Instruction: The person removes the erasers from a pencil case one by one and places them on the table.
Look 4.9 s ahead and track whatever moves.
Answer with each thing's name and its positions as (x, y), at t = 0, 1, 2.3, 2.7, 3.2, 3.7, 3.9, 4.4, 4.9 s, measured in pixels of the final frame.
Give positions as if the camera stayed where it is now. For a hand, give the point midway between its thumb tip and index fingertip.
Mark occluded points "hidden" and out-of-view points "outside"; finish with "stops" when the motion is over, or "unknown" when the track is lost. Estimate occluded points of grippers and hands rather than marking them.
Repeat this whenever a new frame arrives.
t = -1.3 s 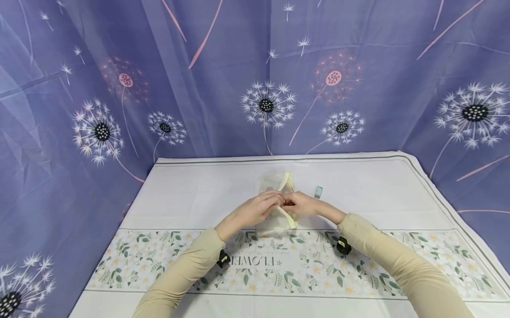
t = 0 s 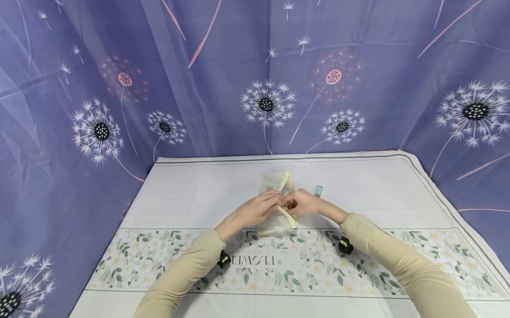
tan eraser: hidden (286, 207) (291, 205) (292, 204) (293, 204) (295, 203) (296, 203) (300, 202) (303, 202)
right hand: (287, 210) (289, 209) (295, 207) (297, 205) (299, 206) (300, 205) (301, 204) (305, 203) (307, 203)

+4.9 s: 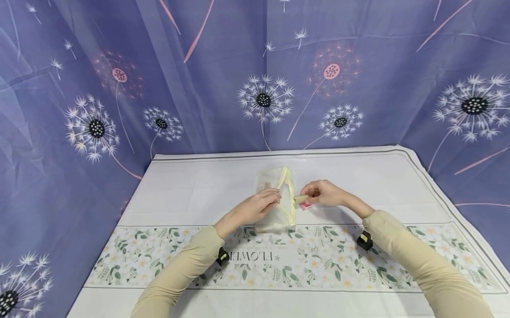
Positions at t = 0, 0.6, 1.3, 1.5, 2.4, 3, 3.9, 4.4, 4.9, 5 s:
tan eraser: (301, 199) (305, 197) (314, 196) (315, 197) (321, 199) hidden hidden hidden hidden hidden
right hand: (305, 200) (310, 199) (319, 199) (321, 200) (328, 202) (305, 194) (288, 197) (282, 197) stops

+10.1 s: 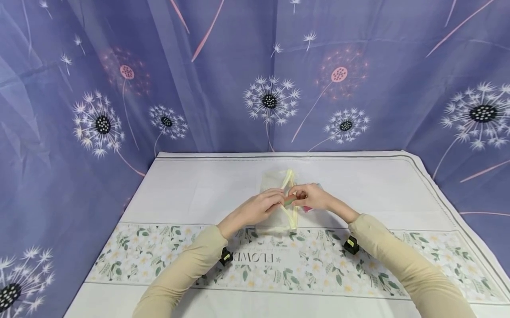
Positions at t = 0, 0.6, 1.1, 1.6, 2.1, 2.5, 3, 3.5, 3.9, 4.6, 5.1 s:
brown and green eraser: (289, 201) (294, 200) (300, 198) (304, 199) (308, 202) (314, 206) (316, 210) (319, 215) stops
right hand: (291, 202) (298, 200) (303, 200) (308, 200) (313, 203) (318, 209) (322, 213) (325, 216) (323, 216) (315, 206) (300, 204)

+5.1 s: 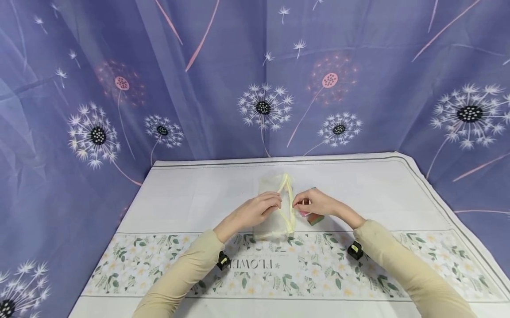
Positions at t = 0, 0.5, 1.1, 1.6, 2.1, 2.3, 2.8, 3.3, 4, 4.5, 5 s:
right hand: (296, 207) (291, 209) (284, 210) (282, 213) (281, 213) (279, 212) (279, 212) (279, 210) (282, 214) stops

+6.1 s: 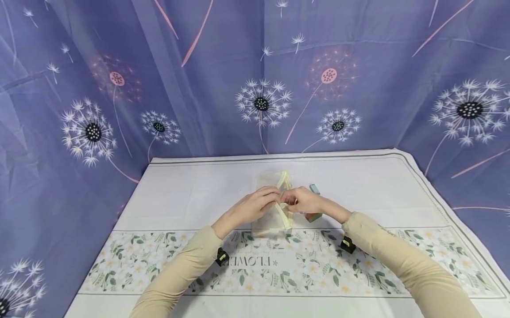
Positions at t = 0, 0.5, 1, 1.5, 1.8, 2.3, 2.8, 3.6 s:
pale green eraser: (284, 206) (285, 205) (288, 204) (294, 207) (299, 208) (305, 213) (310, 220) (314, 231)
right hand: (286, 207) (289, 206) (290, 204) (296, 207) (300, 209) (308, 214) (314, 223) (316, 230)

